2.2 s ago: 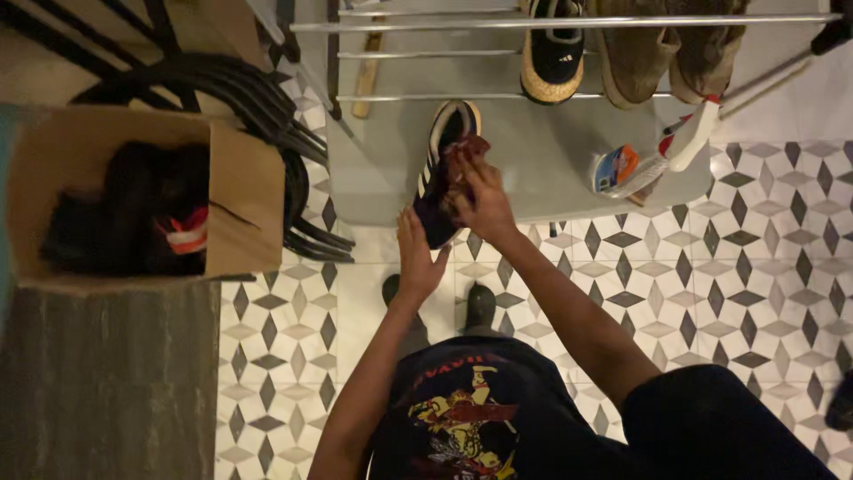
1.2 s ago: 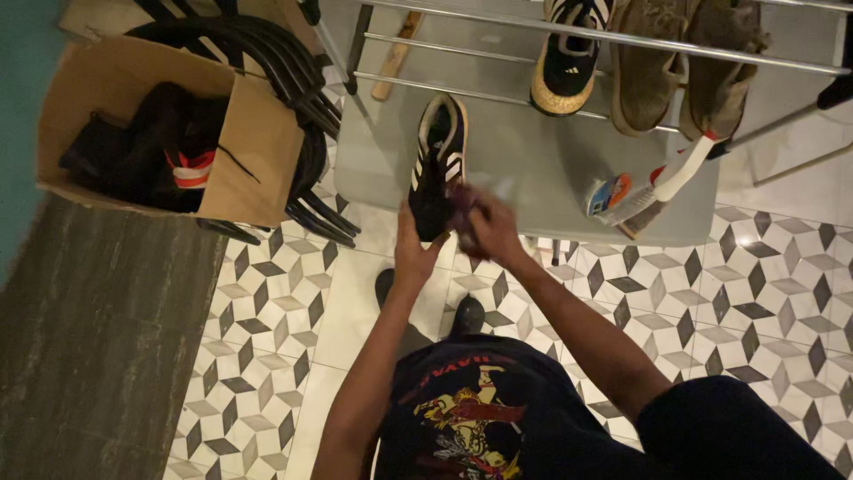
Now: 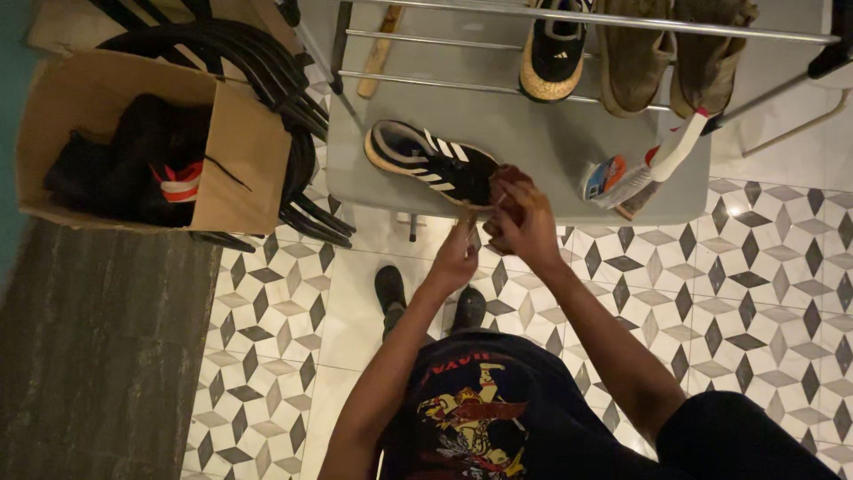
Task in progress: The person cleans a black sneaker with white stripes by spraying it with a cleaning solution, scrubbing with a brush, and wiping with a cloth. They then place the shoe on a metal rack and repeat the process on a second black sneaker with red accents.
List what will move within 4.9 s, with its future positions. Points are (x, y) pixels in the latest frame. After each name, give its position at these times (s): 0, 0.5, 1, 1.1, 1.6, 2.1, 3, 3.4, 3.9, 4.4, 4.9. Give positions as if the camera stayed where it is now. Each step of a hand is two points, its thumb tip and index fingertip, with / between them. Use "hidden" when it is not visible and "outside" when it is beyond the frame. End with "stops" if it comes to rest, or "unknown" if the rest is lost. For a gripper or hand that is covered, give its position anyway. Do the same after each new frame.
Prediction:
black sneaker with white stripes: (435, 164) (436, 167) (447, 160) (450, 159) (448, 152) (438, 154) (438, 149) stops
maroon patterned cloth: (508, 197) (503, 182) (462, 161) (463, 160) (458, 155) (455, 156) (451, 157) (449, 153) (449, 163) (425, 173) (430, 163)
left hand: (475, 242)/(464, 202) (408, 176)/(380, 116) (422, 174)/(405, 128) (422, 173)/(407, 129) (422, 167)/(403, 125) (414, 165)/(396, 125) (415, 163)/(396, 125) (414, 161)/(395, 123) (417, 159)/(403, 125) (413, 161)/(409, 133) (414, 160)/(409, 130)
right hand: (499, 211)/(503, 182) (497, 206)/(496, 176) (453, 175)/(453, 153) (454, 178)/(450, 154) (445, 184)/(446, 153) (446, 183)/(447, 161) (438, 178)/(446, 155) (435, 179)/(444, 150) (435, 190)/(444, 154) (420, 187)/(435, 154) (420, 181)/(434, 147)

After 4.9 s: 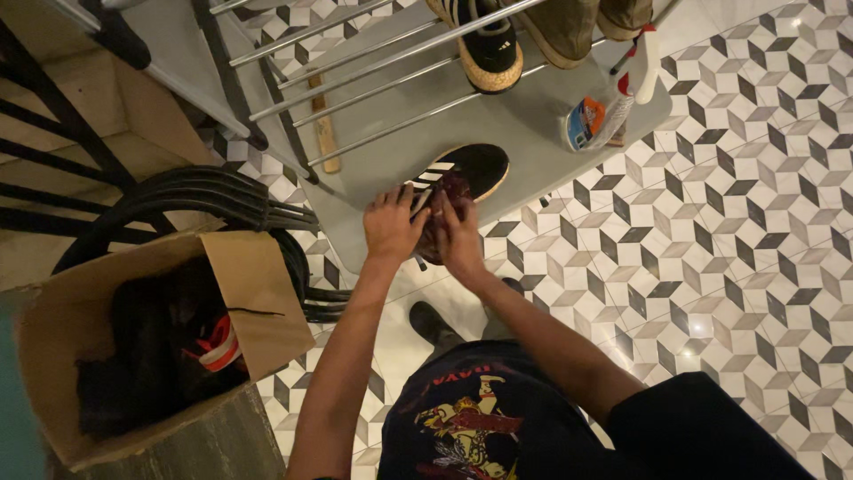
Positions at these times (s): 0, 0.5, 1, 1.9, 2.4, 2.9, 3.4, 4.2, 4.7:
maroon patterned cloth: (445, 208) (434, 233) (436, 240) (461, 162) (450, 171) (450, 162) (464, 138) (442, 227) (463, 179)
left hand: (428, 211)/(409, 185) (419, 204)/(407, 189) (424, 211)/(410, 188) (427, 214)/(426, 193) stops
right hand: (444, 228)/(443, 192) (439, 239)/(437, 208) (440, 239)/(439, 210) (453, 192)/(449, 159) (447, 187)/(436, 184) (450, 191)/(435, 173) (470, 157)/(461, 123) (446, 239)/(446, 205) (447, 206)/(457, 167)

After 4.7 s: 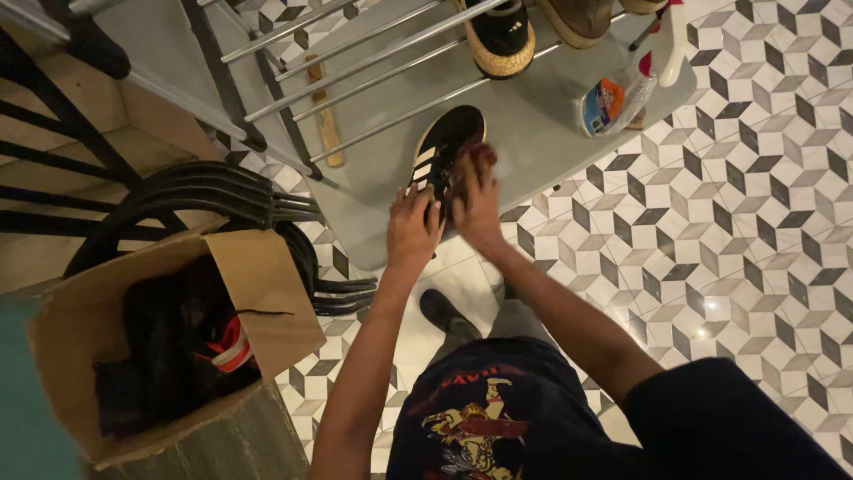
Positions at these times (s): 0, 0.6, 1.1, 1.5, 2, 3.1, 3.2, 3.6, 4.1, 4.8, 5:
black sneaker with white stripes: (441, 165) (440, 163) (440, 162) (440, 162) (439, 170) (443, 173) (442, 171) (442, 165) (437, 180) (442, 202) (443, 201)
maroon patterned cloth: (473, 168) (450, 195) (454, 212) (479, 149) (482, 191) (440, 244) (425, 272) (471, 209) (502, 232) (533, 191) (506, 208)
left hand: (436, 205)/(429, 187) (436, 206)/(428, 187) (435, 204)/(428, 184) (448, 217)/(430, 183) (430, 207)/(419, 170) (431, 213)/(422, 176) (436, 211)/(425, 175) (450, 206)/(432, 172) (485, 219)/(445, 186) (455, 211)/(434, 180) (451, 214)/(442, 180)
right hand: (456, 195)/(466, 155) (452, 205)/(443, 174) (461, 224)/(449, 193) (480, 162)/(490, 128) (492, 201)/(495, 176) (436, 279)/(435, 241) (438, 298)/(425, 269) (470, 222)/(477, 193) (498, 243)/(508, 216) (518, 218)/(535, 180) (487, 227)/(503, 194)

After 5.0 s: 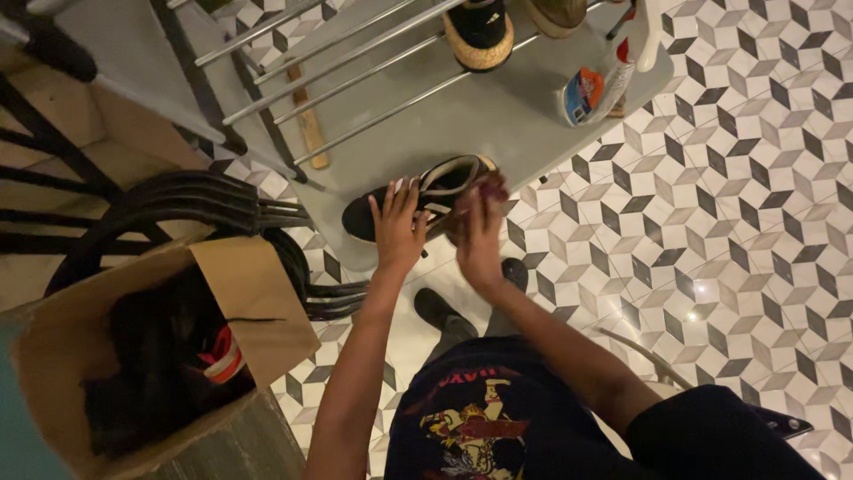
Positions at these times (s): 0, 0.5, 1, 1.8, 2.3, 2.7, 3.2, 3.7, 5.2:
black sneaker with white stripes: (418, 199) (428, 194) (424, 196) (413, 176) (419, 177) (428, 176) (436, 183) (445, 171) (452, 175)
maroon patterned cloth: (481, 203) (452, 205) (500, 178) (477, 253) (478, 254) (441, 146) (487, 180) (493, 210) (603, 123)
left hand: (427, 211)/(416, 177) (417, 213)/(418, 179) (437, 216)/(418, 179) (461, 240)/(412, 212) (463, 242)/(417, 215) (470, 240)/(424, 213) (479, 242)/(428, 218) (484, 233)/(435, 210) (487, 236)/(450, 215)
right hand: (463, 223)/(476, 189) (469, 236)/(446, 213) (502, 185)/(508, 158) (485, 253)/(476, 235) (486, 245)/(479, 221) (449, 163)/(443, 141) (491, 165)/(479, 159) (492, 201)/(481, 181) (495, 229)/(480, 208)

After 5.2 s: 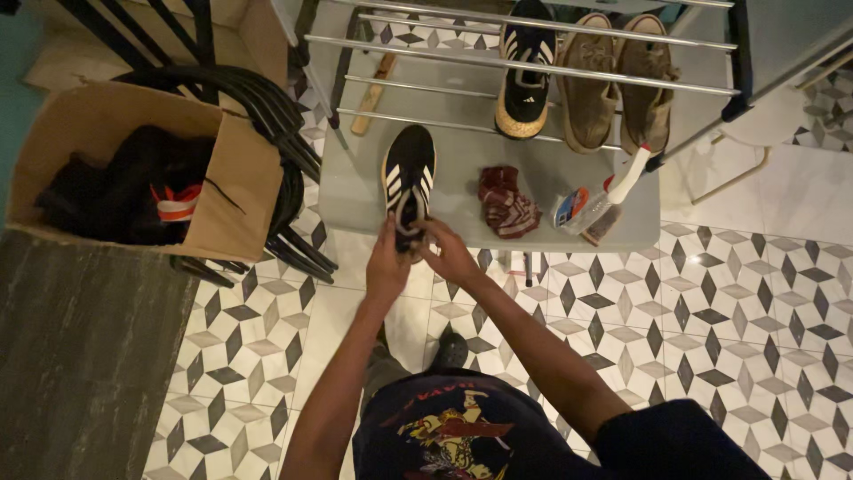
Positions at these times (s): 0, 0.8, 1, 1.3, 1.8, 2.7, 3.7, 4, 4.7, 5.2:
black sneaker with white stripes: (409, 184) (446, 218) (452, 207) (464, 178) (475, 131) (496, 65) (489, 62) (466, 33) stops
left hand: (409, 251)/(390, 215) (463, 295)/(445, 260) (467, 288)/(452, 251) (475, 256)/(462, 220) (478, 194)/(470, 157) (498, 113)/(491, 75) (493, 129)/(474, 86) (467, 183)/(453, 148) (388, 265)/(366, 240) (291, 242)/(261, 215)
right hand: (417, 245)/(416, 222) (464, 289)/(468, 264) (470, 282)/(472, 258) (479, 251)/(482, 228) (483, 189)/(491, 166) (503, 107)/(514, 88) (500, 128)/(519, 100) (484, 172)/(489, 152) (395, 242)/(389, 220) (308, 226)/(299, 204)

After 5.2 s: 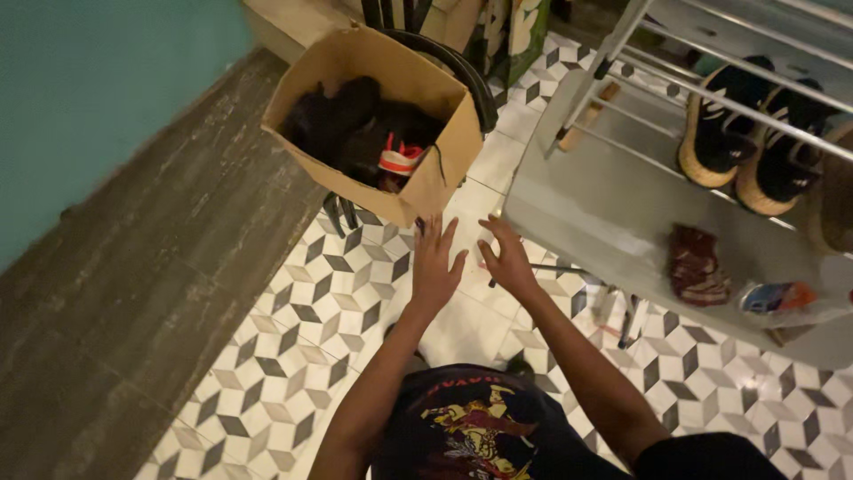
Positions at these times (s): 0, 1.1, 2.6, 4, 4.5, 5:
maroon patterned cloth: (697, 265) (697, 265) (697, 265) (713, 305) (679, 296) (684, 298)
black sneaker with red accents: (405, 147) (390, 138) (584, 262) (649, 251) (593, 229) (613, 238)
left hand: (465, 252)/(453, 219) (394, 166)/(373, 125) (555, 313)/(550, 265) (631, 298)/(617, 260) (540, 238)/(543, 206) (557, 224)/(569, 196)
right hand: (479, 243)/(481, 221) (385, 142)/(393, 114) (563, 299)/(570, 286) (676, 317)/(711, 295) (664, 322)/(684, 299) (664, 321)/(687, 297)

